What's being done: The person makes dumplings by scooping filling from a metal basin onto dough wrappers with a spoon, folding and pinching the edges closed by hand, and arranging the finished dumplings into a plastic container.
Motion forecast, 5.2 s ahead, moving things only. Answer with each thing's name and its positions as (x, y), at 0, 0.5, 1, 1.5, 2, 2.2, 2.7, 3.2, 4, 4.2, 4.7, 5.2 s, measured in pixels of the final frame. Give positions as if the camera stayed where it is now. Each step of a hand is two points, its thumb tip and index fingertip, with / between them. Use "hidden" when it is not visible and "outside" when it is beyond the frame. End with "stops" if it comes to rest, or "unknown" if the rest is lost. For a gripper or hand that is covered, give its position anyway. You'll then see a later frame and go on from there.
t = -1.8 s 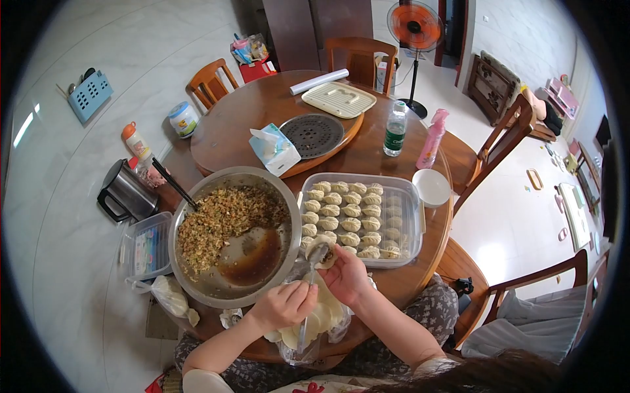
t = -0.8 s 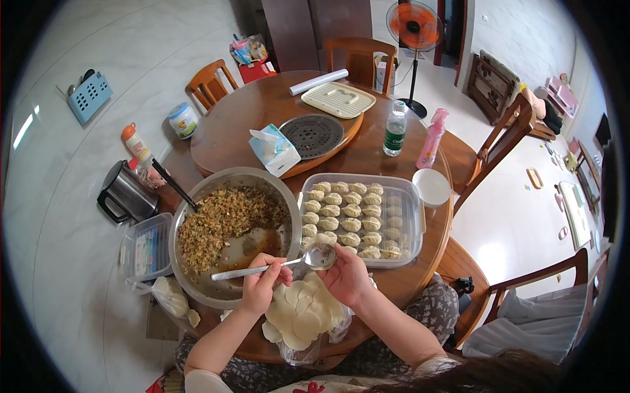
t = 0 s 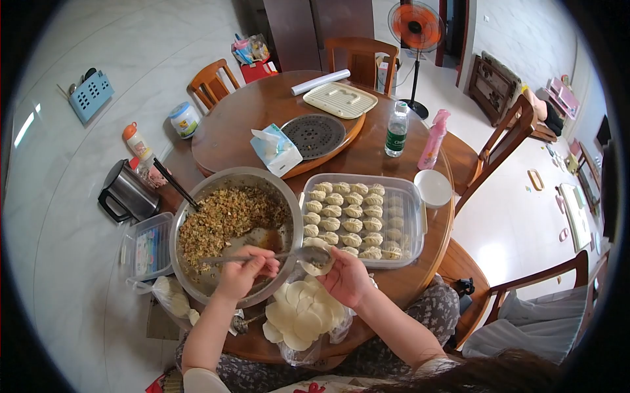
metal spoon: (276, 256) (247, 216) (241, 214) (261, 263) (299, 284) (304, 291) (300, 283) (283, 278) (252, 274) (224, 291) (190, 292) (216, 254)
round dough wrapper with filling: (317, 259) (319, 256) (319, 256) (319, 256) (319, 258) (318, 259) (320, 257) (319, 257) (320, 256) (318, 258) (302, 278) (300, 280)
left hand: (260, 257)/(268, 255) (251, 211)/(252, 216) (243, 209)/(244, 211) (261, 265)/(264, 263) (298, 299)/(300, 294) (301, 302)/(303, 298) (299, 298)/(301, 294) (279, 281)/(282, 278) (239, 272)/(244, 272) (221, 295)/(223, 292) (197, 282)/(197, 277) (219, 253)/(222, 250)
right hand: (334, 248)/(317, 247) (337, 247)/(322, 247) (336, 246)/(321, 245) (334, 247)/(319, 246) (336, 248)/(322, 245) (335, 248)/(321, 245) (336, 248)/(322, 247) (338, 247)/(321, 246) (337, 246)/(321, 246) (336, 247)/(320, 248) (317, 263)/(301, 266) (315, 266)/(299, 270)

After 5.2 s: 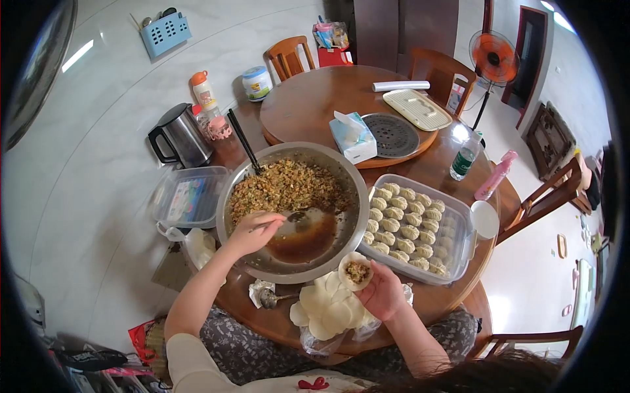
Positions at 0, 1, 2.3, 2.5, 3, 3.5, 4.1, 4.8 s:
metal spoon: (276, 222) (300, 167) (315, 195) (301, 185) (286, 177) (314, 183) (277, 161) (321, 203)
round dough wrapper with filling: (355, 271) (359, 268) (345, 258) stops
left hand: (280, 223)/(283, 220) (296, 160)/(302, 165) (313, 195)/(314, 193) (302, 185)/(303, 186) (285, 173)/(288, 176) (312, 182)/(313, 180) (275, 157)/(277, 160) (327, 203)/(320, 205)
right hand: (375, 261)/(357, 260) (377, 259)/(360, 259) (360, 252)/(344, 249) stops

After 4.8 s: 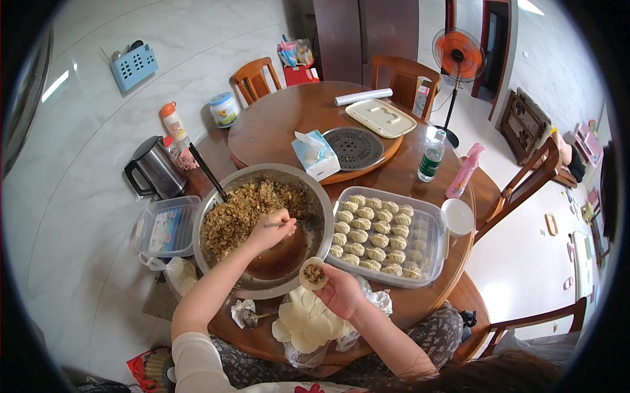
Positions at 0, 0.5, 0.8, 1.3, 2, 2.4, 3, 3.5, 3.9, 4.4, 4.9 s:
metal spoon: (286, 222) (301, 237) (305, 219) (253, 193) (233, 192) (246, 208) (256, 202) (281, 238) (280, 218) (260, 197) (242, 190)
left hand: (292, 222)/(287, 225) (299, 233)/(298, 232) (302, 227)/(301, 226) (261, 188)/(258, 194) (231, 189)/(232, 194) (250, 227)/(249, 221) (258, 216)/(257, 211) (284, 245)/(287, 239) (284, 223)/(287, 219) (268, 195)/(272, 195) (245, 185)/(249, 186)

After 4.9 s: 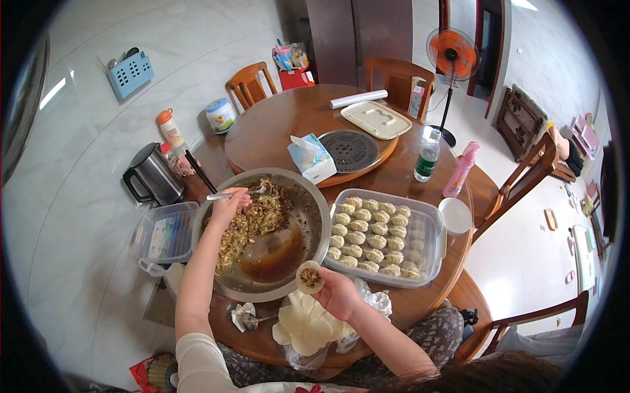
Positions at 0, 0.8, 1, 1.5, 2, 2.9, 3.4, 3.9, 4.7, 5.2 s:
metal spoon: (239, 195) (248, 197) (255, 199) (258, 217) (243, 203) (266, 207) (287, 235) (273, 209) (258, 196) (244, 203)
left hand: (242, 190)/(246, 191) (251, 207)/(252, 201) (255, 216)/(256, 211) (254, 234)/(257, 226) (247, 211)/(247, 207) (265, 217)/(267, 214) (285, 239)/(285, 238) (273, 214)/(274, 214) (258, 194)/(262, 195) (242, 200)/(247, 201)

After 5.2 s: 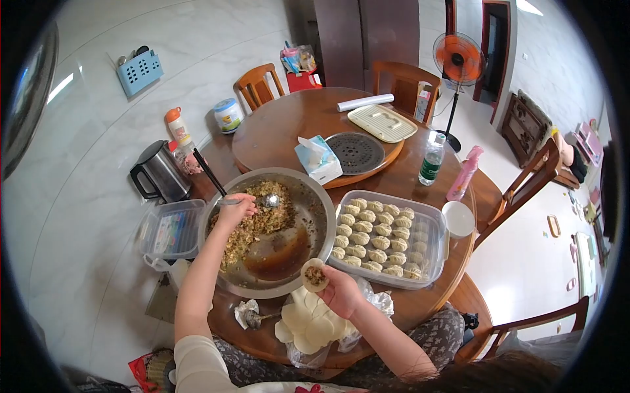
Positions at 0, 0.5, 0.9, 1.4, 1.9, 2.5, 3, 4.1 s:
metal spoon: (251, 201) (280, 251) (275, 216) (262, 226) (250, 218) (230, 221) (238, 227) (232, 233)
left hand: (249, 198)/(254, 199) (278, 256)/(277, 254) (274, 217)/(277, 213) (263, 228)/(268, 227) (247, 219)/(253, 218) (228, 222)/(233, 219) (235, 227)/(240, 224) (231, 234)/(238, 233)

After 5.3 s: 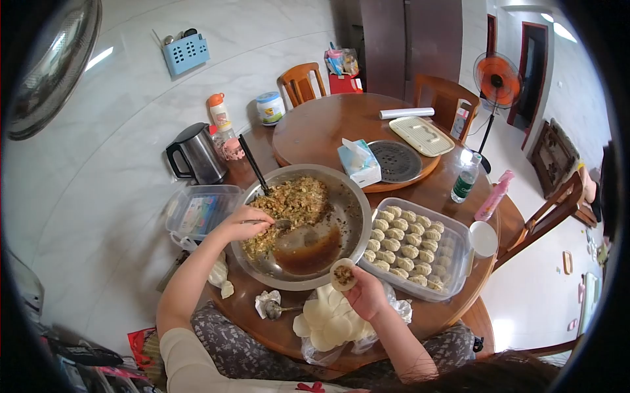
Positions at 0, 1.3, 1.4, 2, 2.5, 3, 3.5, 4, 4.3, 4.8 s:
metal spoon: (267, 223) (243, 233) (247, 238) (271, 262) (267, 251) (268, 234) (292, 206) (287, 202) (276, 188) (277, 195)
left hand: (267, 225)/(271, 223) (254, 235)/(249, 242) (259, 242)/(253, 248) (274, 259)/(271, 256) (270, 247)/(263, 246) (269, 229)/(268, 228) (289, 208)/(291, 207) (292, 221)/(290, 218) (277, 193)/(277, 192) (277, 194)/(277, 198)

